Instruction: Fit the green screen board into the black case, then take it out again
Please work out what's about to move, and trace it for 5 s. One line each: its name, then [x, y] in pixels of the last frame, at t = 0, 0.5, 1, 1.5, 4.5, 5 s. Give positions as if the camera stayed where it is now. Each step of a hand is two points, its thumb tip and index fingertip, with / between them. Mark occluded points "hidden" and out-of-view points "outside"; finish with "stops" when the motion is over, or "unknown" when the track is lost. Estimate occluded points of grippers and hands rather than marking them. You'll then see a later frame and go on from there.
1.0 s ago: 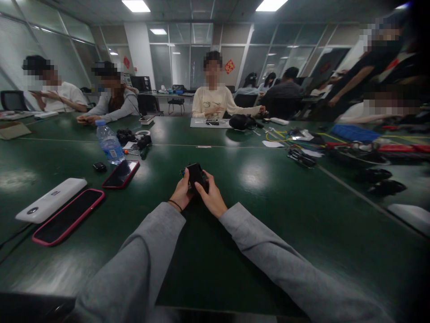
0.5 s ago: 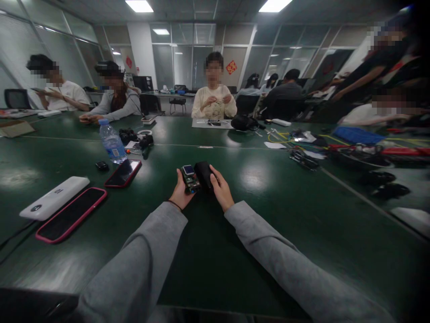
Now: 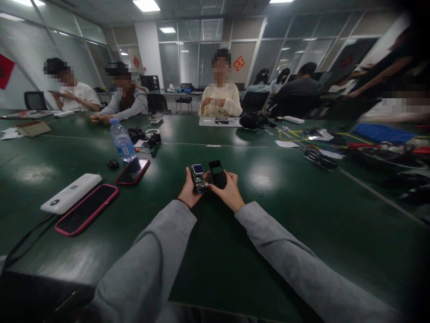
black case: [218, 174] [220, 175] [278, 181] [377, 192] [377, 192] [316, 186]
left hand: [190, 167]/[206, 170] [187, 168]/[202, 170] [191, 166]/[205, 168] [191, 166]/[206, 168] [202, 169]/[212, 172] [202, 170]/[211, 172]
right hand: [211, 185]/[222, 170] [221, 180]/[226, 175] unknown

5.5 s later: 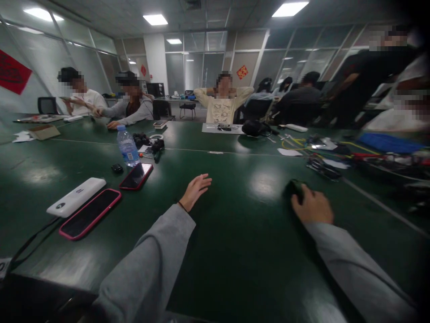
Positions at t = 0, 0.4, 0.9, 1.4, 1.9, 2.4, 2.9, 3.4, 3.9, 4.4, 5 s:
green circuit board with screen: [297, 189] [196, 187] [201, 184] [204, 184] [204, 183] [202, 184] [198, 182] [201, 181] stops
black case: [294, 194] [194, 190] [200, 187] [203, 188] [204, 184] [202, 185] [198, 184] [201, 183] stops
left hand: [202, 176]/[209, 175] [185, 171]/[191, 169] [191, 172]/[193, 171] [195, 176]/[195, 172] [188, 169]/[195, 171] [202, 186]/[201, 179] [200, 181]/[198, 176] [202, 184]/[200, 177] [203, 183]/[201, 176] [205, 183]/[201, 177] [205, 186]/[205, 181]
right hand: [295, 196]/[305, 187] [195, 197]/[196, 181] [202, 193]/[208, 183] [203, 194]/[208, 183] [209, 184]/[211, 181] [210, 183]/[201, 188] [201, 190]/[204, 186] [207, 187]/[205, 184] [208, 186]/[206, 184] stops

